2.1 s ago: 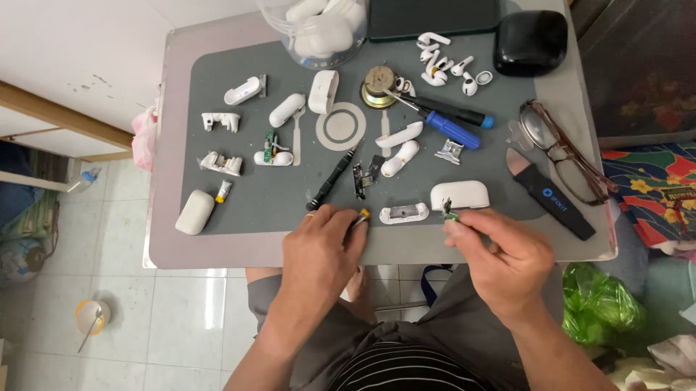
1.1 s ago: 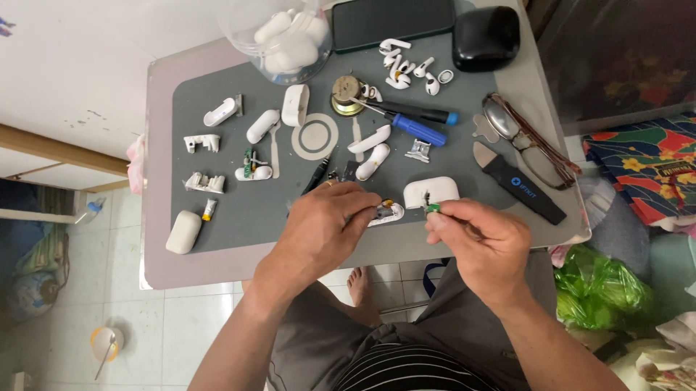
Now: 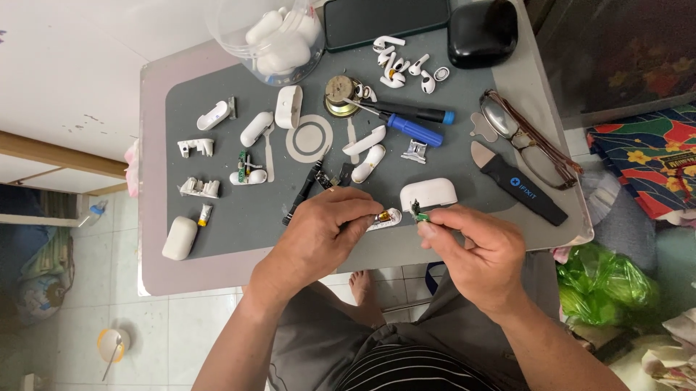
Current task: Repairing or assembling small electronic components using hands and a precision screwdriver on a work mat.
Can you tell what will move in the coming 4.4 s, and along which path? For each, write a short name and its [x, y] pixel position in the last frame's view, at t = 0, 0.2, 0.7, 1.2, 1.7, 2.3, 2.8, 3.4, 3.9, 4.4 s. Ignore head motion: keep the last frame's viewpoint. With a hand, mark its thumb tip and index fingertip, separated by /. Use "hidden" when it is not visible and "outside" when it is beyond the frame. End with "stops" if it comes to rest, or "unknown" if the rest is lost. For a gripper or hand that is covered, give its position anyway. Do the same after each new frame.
small green circuit board: [420, 213] [419, 213] [418, 213] [417, 212] [419, 210] [416, 209] [424, 218] [396, 229] stops
white oval battery tray: [387, 220] [387, 220] [387, 220] [389, 221] [388, 218] [389, 220] [378, 233] hidden hidden hidden
left hand: [370, 217]/[381, 208] [374, 213]/[384, 207] [379, 234]/[378, 214] [375, 238]/[383, 224] [366, 239]/[381, 223] [376, 221]/[379, 213] [380, 257]/[366, 223] [388, 251]/[389, 228] [383, 249]/[382, 222] [385, 252]/[381, 221]
right hand: [426, 226]/[427, 223] [426, 226]/[427, 222] [425, 225]/[426, 223] [424, 225]/[424, 225] [422, 225]/[423, 221] [422, 222]/[424, 215] [436, 231]/[425, 239] [412, 240]/[395, 236] [404, 244]/[391, 239] [401, 248]/[392, 239]

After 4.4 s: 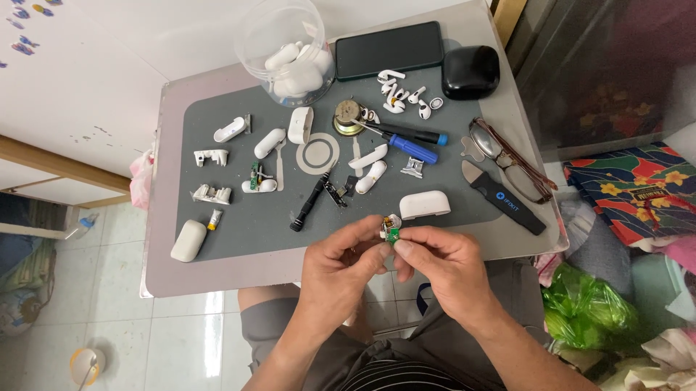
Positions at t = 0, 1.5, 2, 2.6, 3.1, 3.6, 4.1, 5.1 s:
small green circuit board: [391, 232] [379, 223] [381, 223] [378, 225] [372, 224] [380, 226] stops
left hand: [386, 250]/[383, 223] [368, 234]/[379, 219] [369, 233]/[385, 218] [366, 230]/[383, 215] [357, 235]/[373, 215] [365, 235]/[379, 222] stops
right hand: [400, 247]/[391, 240] [397, 227]/[390, 208] [397, 225]/[391, 209] [396, 223]/[389, 217] [396, 230]/[379, 210] [391, 229]/[382, 212] stops

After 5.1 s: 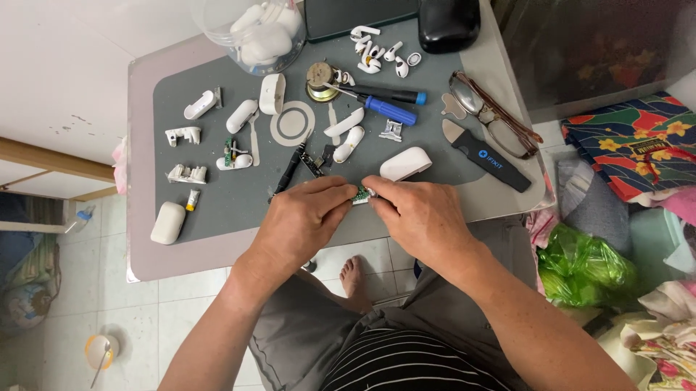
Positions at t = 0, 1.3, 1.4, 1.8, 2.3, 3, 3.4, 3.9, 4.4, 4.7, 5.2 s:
small green circuit board: [362, 194] [363, 196] [364, 195] [365, 194] [370, 195] [375, 192] [238, 195] [237, 202] [236, 208] stops
long green circuit board with battery: [229, 151] [229, 151] [229, 151] [229, 151] [229, 151] [229, 151] [229, 151] [229, 151] [228, 146] [222, 142] [267, 189]
left hand: [346, 203]/[360, 191] [348, 200]/[357, 183] [348, 200]/[356, 185] [347, 196]/[355, 186] [348, 195]/[353, 187] [343, 195]/[342, 183] [228, 202]/[225, 193] [221, 192]/[221, 186] [217, 162]/[225, 170] [207, 163]/[219, 158] [243, 197]/[247, 196]
right hand: [372, 198]/[361, 180] [376, 195]/[366, 180] [375, 196]/[366, 180] [376, 194]/[366, 180] [382, 202]/[373, 182] [387, 200]/[383, 183] [389, 201]/[384, 184] [392, 198]/[387, 183] [393, 201]/[389, 184] [389, 202]/[385, 182] [380, 197]/[376, 181]

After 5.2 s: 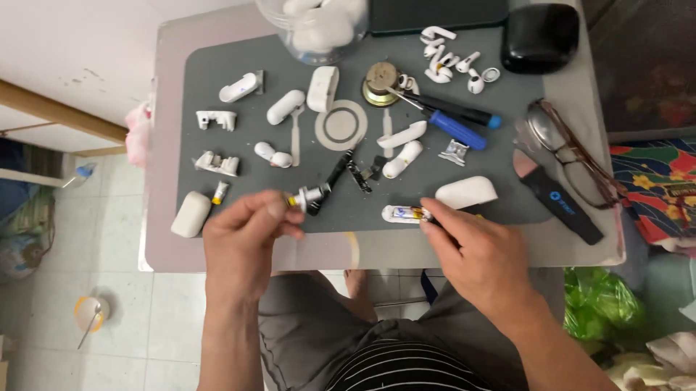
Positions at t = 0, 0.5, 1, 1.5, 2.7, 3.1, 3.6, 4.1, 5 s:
long green circuit board with battery: [309, 197] [319, 214] [300, 205] [289, 208] [281, 198] [280, 183] stops
rounded white earbud case shell: [191, 214] [191, 214] [191, 214] [191, 214] [191, 214] [191, 214] [162, 220] [192, 212] [191, 217]
white plastic inner case frame: [217, 164] [217, 164] [217, 164] [217, 164] [217, 164] [217, 164] [217, 164] [217, 164] [205, 126]
left hand: [284, 204]/[287, 202] [301, 235]/[303, 232] [285, 236]/[284, 233] [265, 233]/[264, 233] [253, 217]/[253, 210] [249, 198]/[248, 187] [168, 207]/[161, 200] [203, 214]/[187, 184] [184, 136]/[188, 133]

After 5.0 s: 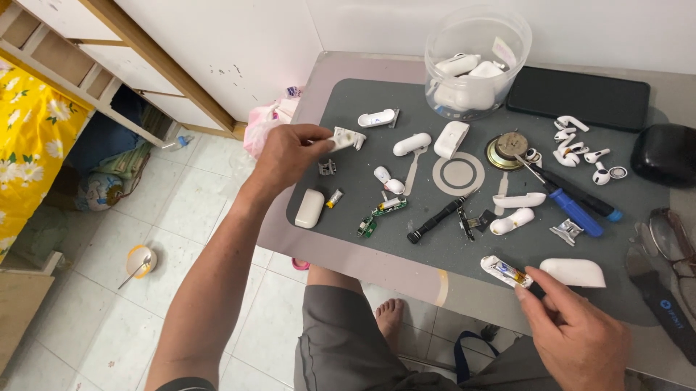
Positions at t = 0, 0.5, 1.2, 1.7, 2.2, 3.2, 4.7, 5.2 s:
white plastic inner case frame: [346, 139] [356, 159] stops
white two-socket earbud insert: [388, 180] [388, 180] [389, 182] [394, 159] [408, 167] stops
left hand: [332, 142]/[332, 141] [331, 169]/[331, 159] [371, 177]/[387, 170] [381, 171]/[393, 157] [368, 175]/[374, 167] [380, 222]/[379, 208] [378, 234]/[369, 228] [383, 236]/[369, 222]

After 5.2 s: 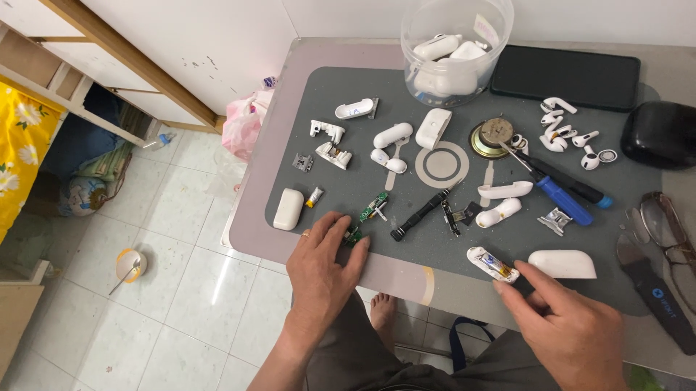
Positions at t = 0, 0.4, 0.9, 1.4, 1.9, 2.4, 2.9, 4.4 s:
rounded white earbud case shell: [288, 209] [295, 204] [272, 209] [279, 205] [301, 227] stops
white plastic inner case frame: [334, 155] [334, 155] [334, 155] [334, 155] [337, 161] [330, 160] [328, 178] [328, 178]
black flex cable strip: [450, 218] [450, 218] [450, 218] [450, 218] [450, 218] [450, 218] [450, 218] [451, 201]
left hand: [364, 236]/[349, 221] [308, 206]/[292, 183] [264, 201]/[274, 181] [290, 202]/[281, 183] [320, 163]/[332, 157] [331, 171]/[331, 142] [355, 236]/[345, 208] [439, 214]/[444, 215]

